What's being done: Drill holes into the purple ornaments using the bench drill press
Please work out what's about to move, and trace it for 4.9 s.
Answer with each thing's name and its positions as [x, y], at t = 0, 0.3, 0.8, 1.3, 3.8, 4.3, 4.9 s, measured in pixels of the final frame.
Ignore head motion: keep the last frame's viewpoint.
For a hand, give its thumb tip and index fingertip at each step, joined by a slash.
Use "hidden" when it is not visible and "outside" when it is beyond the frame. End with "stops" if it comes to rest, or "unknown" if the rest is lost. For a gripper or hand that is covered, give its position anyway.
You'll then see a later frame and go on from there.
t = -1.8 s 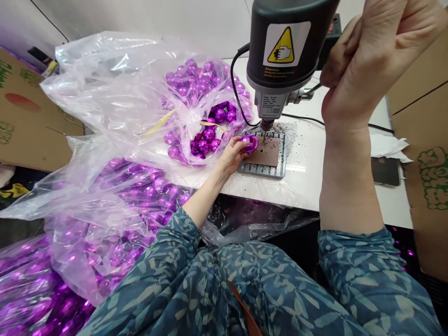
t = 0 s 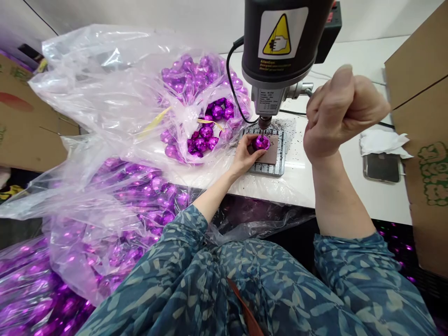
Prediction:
drill press feed lever: [309, 93] [308, 99] [318, 78] [317, 78] [317, 81] [312, 91] [309, 95]
purple ball ornament: [262, 143] [261, 143] [258, 151] [248, 203] hidden hidden hidden
left hand: [270, 150]/[258, 138] [270, 150]/[258, 137] [270, 160]/[257, 149] [220, 138]/[223, 130] [268, 148]/[263, 135] stops
right hand: [348, 65]/[327, 117] [320, 107]/[313, 132] outside outside outside/[361, 29] [370, 44]/[333, 108] [324, 112]/[317, 129]

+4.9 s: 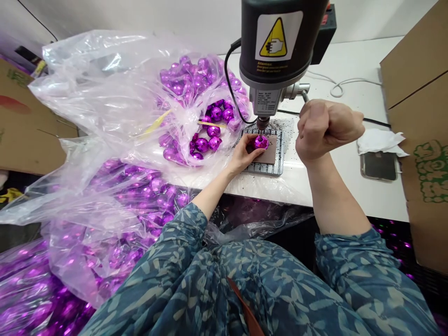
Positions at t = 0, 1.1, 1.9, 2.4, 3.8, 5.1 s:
drill press feed lever: [305, 97] [310, 82] [309, 83] [309, 85] [304, 94] [310, 81]
purple ball ornament: [261, 143] [234, 214] hidden hidden hidden hidden
purple ball ornament: hidden hidden [233, 139] [253, 138] [261, 143] [243, 213]
left hand: [266, 149]/[258, 138] [228, 142]/[228, 144] [225, 127]/[231, 130] [255, 138]/[247, 132] [266, 150]/[258, 138] [247, 169]/[242, 167]
right hand: [319, 113]/[314, 130] outside/[359, 45] outside/[363, 49] outside/[354, 46] [345, 67]/[323, 119] outside/[358, 14]

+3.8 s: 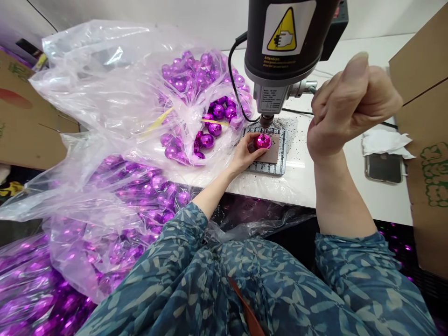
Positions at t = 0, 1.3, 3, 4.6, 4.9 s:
drill press feed lever: [314, 91] [320, 77] [321, 81] [313, 92] [320, 77]
purple ball ornament: [264, 142] [244, 212] hidden hidden hidden
left hand: [269, 149]/[261, 136] [249, 168]/[244, 166] [267, 148]/[262, 135] [268, 148]/[260, 136] [264, 156]/[259, 143]
right hand: [362, 61]/[332, 118] outside/[375, 3] unknown

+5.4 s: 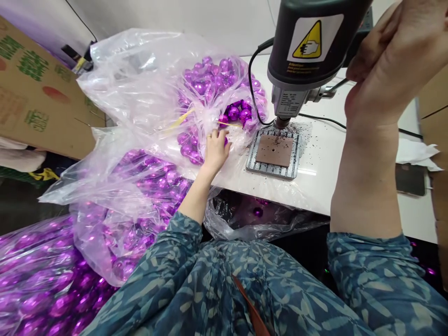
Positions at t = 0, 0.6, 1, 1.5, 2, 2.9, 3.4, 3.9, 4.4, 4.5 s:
drill press feed lever: [340, 84] [338, 87] [341, 87] [338, 89] [338, 93] [332, 101] [336, 93] [340, 86] stops
purple ball ornament: [223, 141] [250, 140] [268, 142] [277, 146] [277, 145] [278, 145] [277, 145] [254, 211] hidden hidden
left hand: [230, 144]/[232, 137] [252, 133]/[251, 134] [271, 146]/[262, 135] [278, 156]/[275, 140] [280, 153]/[274, 140] stops
right hand: outside/[402, 20] outside/[412, 31] outside/[413, 32] outside/[391, 40] [416, 14]/[370, 82] [353, 104]/[342, 134] unknown

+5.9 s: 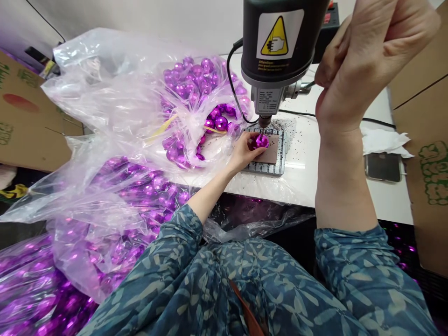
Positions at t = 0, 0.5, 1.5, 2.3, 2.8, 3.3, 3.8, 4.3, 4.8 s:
purple ball ornament: [221, 124] [221, 124] [221, 124] [224, 124] [221, 119] [248, 135] [258, 140] [263, 142] [262, 142]
left hand: [266, 148]/[259, 135] [267, 149]/[261, 135] [268, 149]/[261, 136] [224, 129]/[229, 120] [217, 112]/[216, 108] [246, 131]/[244, 124] [262, 147]/[256, 133] [266, 148]/[261, 135] [267, 148]/[259, 137]
right hand: outside/[353, 46] [361, 32]/[332, 99] [364, 27]/[333, 93] outside/[365, 49] outside/[363, 49] outside/[359, 48] outside/[350, 53] outside/[358, 54] [350, 55]/[332, 108]

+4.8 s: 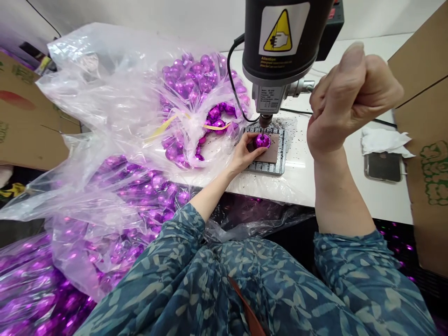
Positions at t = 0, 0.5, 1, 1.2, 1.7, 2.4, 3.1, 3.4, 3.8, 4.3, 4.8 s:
drill press feed lever: [311, 89] [309, 95] [312, 85] [314, 82] [314, 80] [314, 81] [314, 83] [313, 84] [312, 87] [309, 94] [311, 88]
purple ball ornament: [262, 141] [262, 141] [262, 141] [255, 161] [242, 211] hidden hidden hidden hidden hidden hidden
purple ball ornament: hidden hidden hidden hidden hidden [225, 118] [260, 139] [261, 142] stops
left hand: [267, 148]/[259, 137] [267, 148]/[259, 136] [268, 147]/[258, 137] [264, 169]/[257, 157] [228, 129]/[231, 122] [219, 109]/[220, 110] [263, 147]/[257, 134] [264, 151]/[260, 135] stops
right hand: [357, 52]/[335, 107] [323, 102]/[320, 130] outside/[342, 80] outside/[367, 42] outside/[363, 48] outside/[361, 51] outside/[359, 52] outside/[356, 64] [360, 45]/[335, 106] [331, 92]/[324, 125] [362, 50]/[331, 106]

